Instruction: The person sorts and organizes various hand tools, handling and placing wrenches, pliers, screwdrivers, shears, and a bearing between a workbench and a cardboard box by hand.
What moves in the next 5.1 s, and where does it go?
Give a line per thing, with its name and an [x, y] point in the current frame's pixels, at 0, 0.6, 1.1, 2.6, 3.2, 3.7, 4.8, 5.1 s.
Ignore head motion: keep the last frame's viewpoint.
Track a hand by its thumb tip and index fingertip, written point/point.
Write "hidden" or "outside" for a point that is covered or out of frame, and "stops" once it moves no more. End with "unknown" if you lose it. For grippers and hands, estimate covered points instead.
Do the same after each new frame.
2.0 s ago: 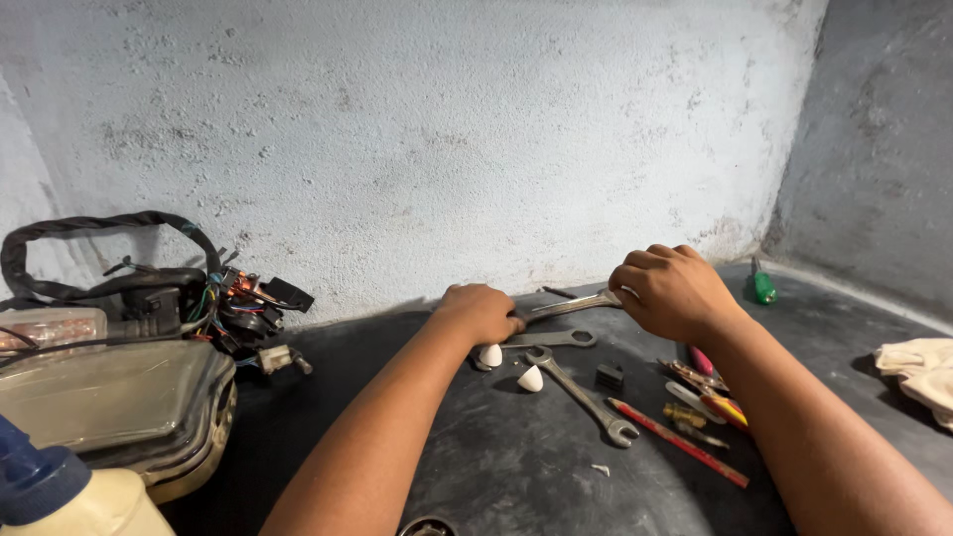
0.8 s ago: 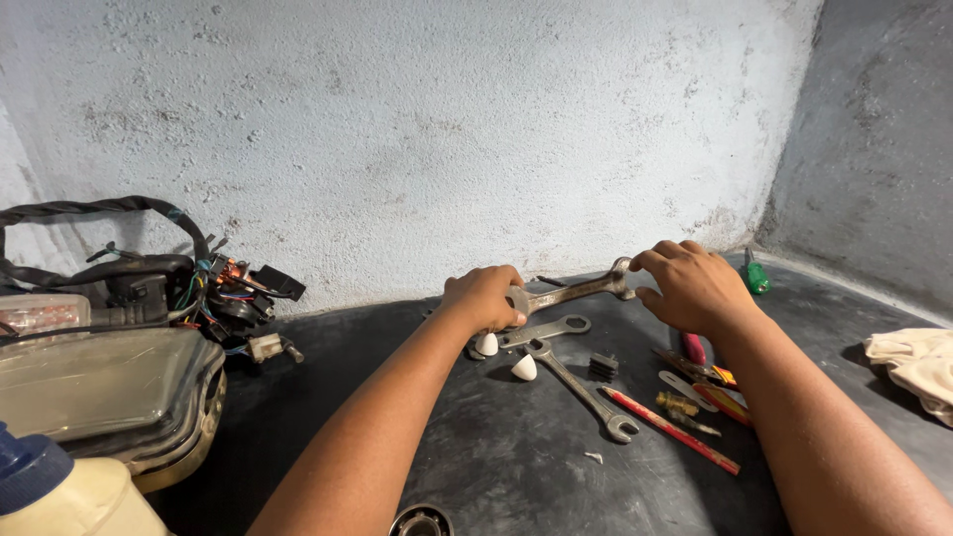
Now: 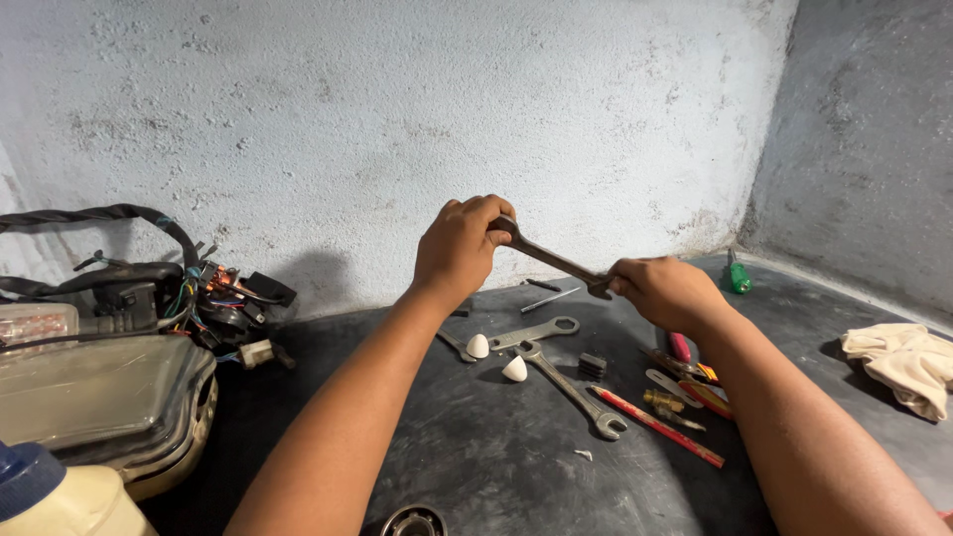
large open-ended wrench: [551, 258] [527, 231] [531, 217] outside outside outside outside outside
left hand: [511, 235]/[507, 221] [482, 178]/[434, 152] [486, 149]/[479, 154] outside outside outside outside outside
right hand: [611, 291]/[613, 282] [590, 260]/[593, 264] [577, 259]/[584, 281] outside outside outside outside outside

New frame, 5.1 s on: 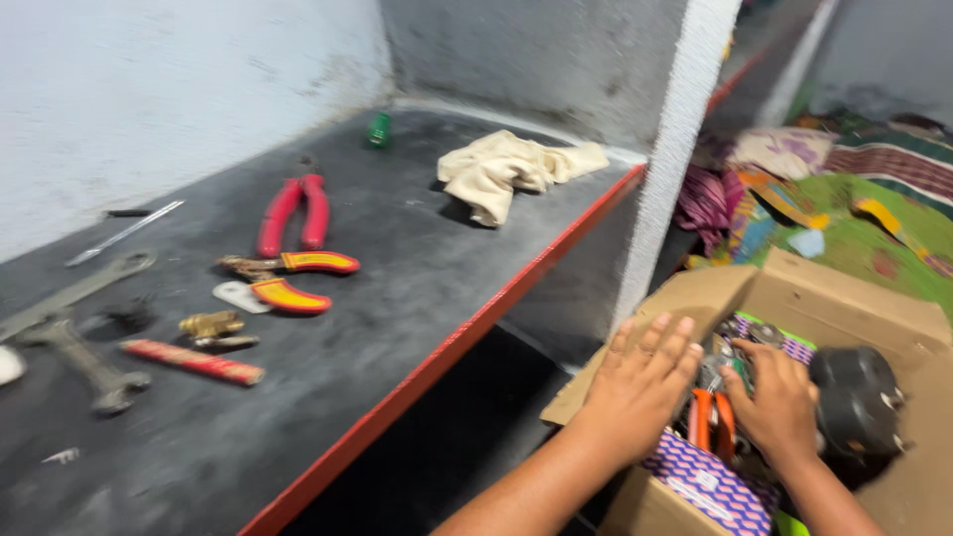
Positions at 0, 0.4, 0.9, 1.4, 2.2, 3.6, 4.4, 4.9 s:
large open-ended wrench: [764, 373] [769, 440] hidden hidden hidden hidden hidden hidden
yellow and red wire cutters: [286, 277] [286, 277] [286, 277] [286, 277] [40, 234] outside outside outside
red pencil: [194, 362] [194, 362] [194, 362] [194, 362] [194, 362] [172, 251] [138, 220] [140, 230]
flat white plastic piece: [241, 296] [241, 296] [241, 296] [241, 296] [241, 296] [241, 296] [213, 297] [194, 297]
small black block: [130, 316] [130, 316] [130, 316] [130, 316] [130, 316] [130, 316] [130, 316] [119, 252]
left hand: [664, 396]/[691, 342] [634, 384]/[669, 311] [319, 288]/[336, 98] outside outside outside outside outside
right hand: [722, 375]/[736, 347] [689, 290]/[715, 285] [278, 158]/[283, 106] [152, 298]/[158, 258] outside [166, 284]/[179, 258] [97, 274]/[138, 249] [81, 299]/[119, 269]

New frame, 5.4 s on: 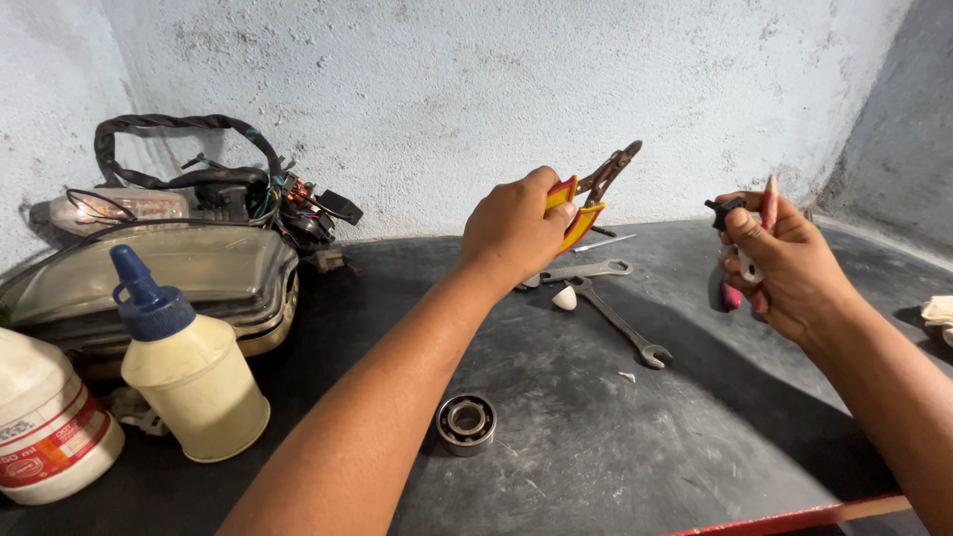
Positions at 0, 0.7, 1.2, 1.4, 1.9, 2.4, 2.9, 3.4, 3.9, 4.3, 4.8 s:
yellow and red wire cutters: [591, 192] [635, 193] [690, 230] [704, 223] [699, 224] [689, 234] [693, 229] [685, 219] [689, 223] [710, 207] [731, 196]
red pencil: [768, 216] [739, 245] [730, 252] [748, 251] [748, 251] [735, 240] [740, 244] [763, 248] [753, 251] [773, 242] [792, 239]
flat white plastic piece: [748, 266] [727, 292] [728, 278] [745, 274] [744, 274] [738, 270] [740, 263] [762, 257] [745, 265] [763, 254] [781, 243]
small black block: [727, 213] [701, 230] hidden hidden hidden hidden hidden [751, 237] hidden hidden hidden
steel ball bearing: [466, 423] [466, 423] [466, 423] [466, 423] [496, 355] hidden hidden hidden hidden hidden hidden
left hand: [574, 206]/[558, 197] [615, 209]/[615, 209] [670, 268]/[632, 234] [601, 419]/[579, 316] [513, 378]/[503, 352] [567, 316]/[565, 287] [672, 258]/[638, 265] [666, 240]/[639, 260] [672, 250]/[645, 268] [672, 325]/[623, 303] [649, 336]/[615, 303]
right hand: [733, 213]/[722, 210] [697, 236]/[690, 219] [687, 254]/[681, 241] [702, 248]/[697, 236] [696, 248]/[698, 236] [685, 260]/[687, 242] [686, 260]/[687, 242] [712, 248]/[712, 239] [696, 262]/[699, 256] [713, 245]/[715, 241] [728, 231]/[731, 225]

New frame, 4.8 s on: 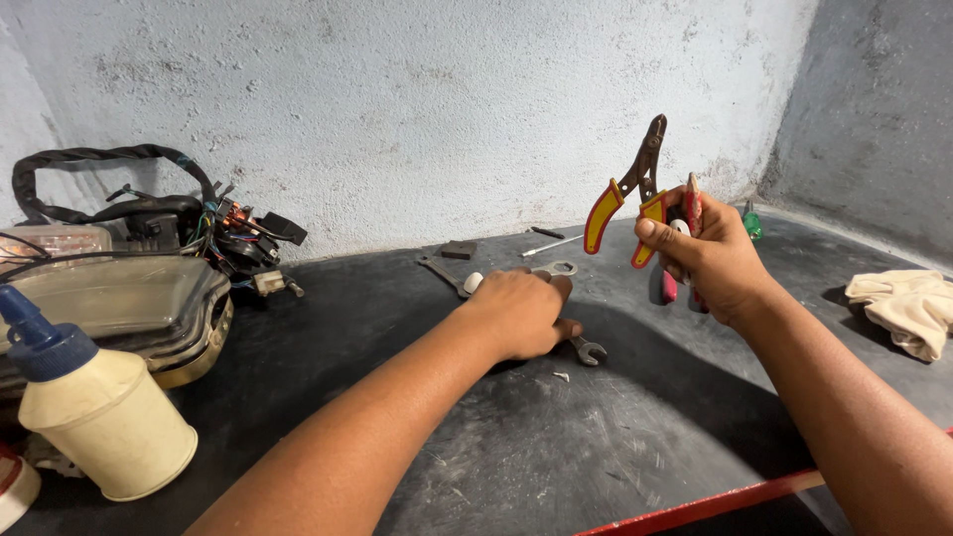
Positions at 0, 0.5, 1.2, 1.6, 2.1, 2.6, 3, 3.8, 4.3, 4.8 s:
yellow and red wire cutters: [636, 191] [618, 203] [768, 224] outside outside outside outside outside hidden hidden
red pencil: [694, 228] [676, 231] [837, 263] outside outside outside outside hidden hidden hidden
flat white plastic piece: [679, 232] [666, 243] hidden hidden hidden outside hidden hidden hidden hidden
left hand: [580, 331]/[550, 301] [602, 238]/[585, 226] [753, 212]/[733, 214] outside/[937, 262] outside outside outside outside outside outside
right hand: [641, 223]/[646, 217] [630, 240]/[634, 236] [812, 237]/[782, 250] outside outside outside outside outside outside outside

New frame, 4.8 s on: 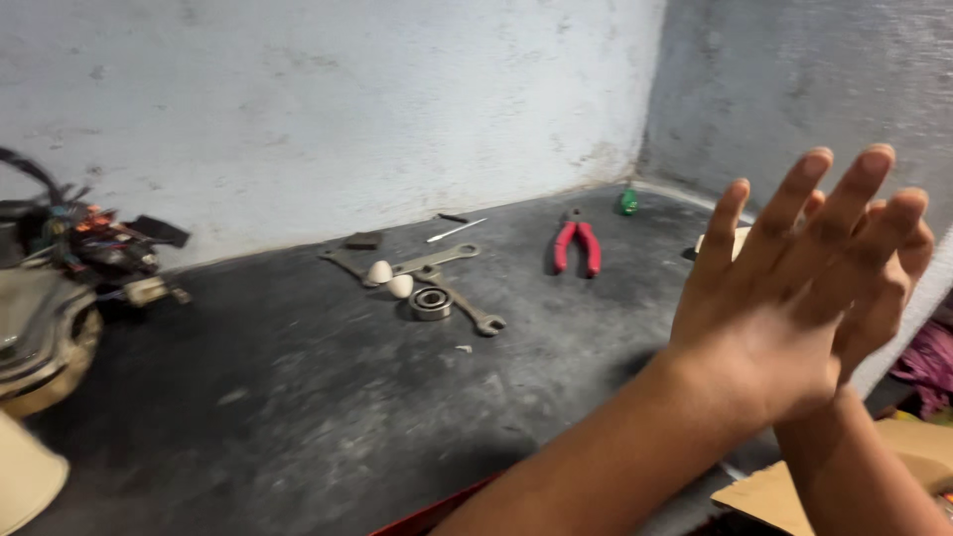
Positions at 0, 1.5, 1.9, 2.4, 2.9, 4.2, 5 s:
red-handled combination pliers: [576, 241] [551, 253] [544, 255] [553, 261] [545, 225] [553, 127] [726, 183]
left hand: [817, 315]/[909, 201] [392, 245]/[393, 174] [429, 258]/[445, 192] [451, 271]/[464, 213] [487, 274]/[495, 190] [573, 221]/[515, 155] [664, 333]/[666, 187]
right hand: [865, 251]/[852, 235] [557, 267]/[580, 213] [549, 271]/[572, 222] [552, 282]/[566, 232] [556, 259]/[572, 217] [534, 170]/[543, 151] [690, 230]/[706, 209]

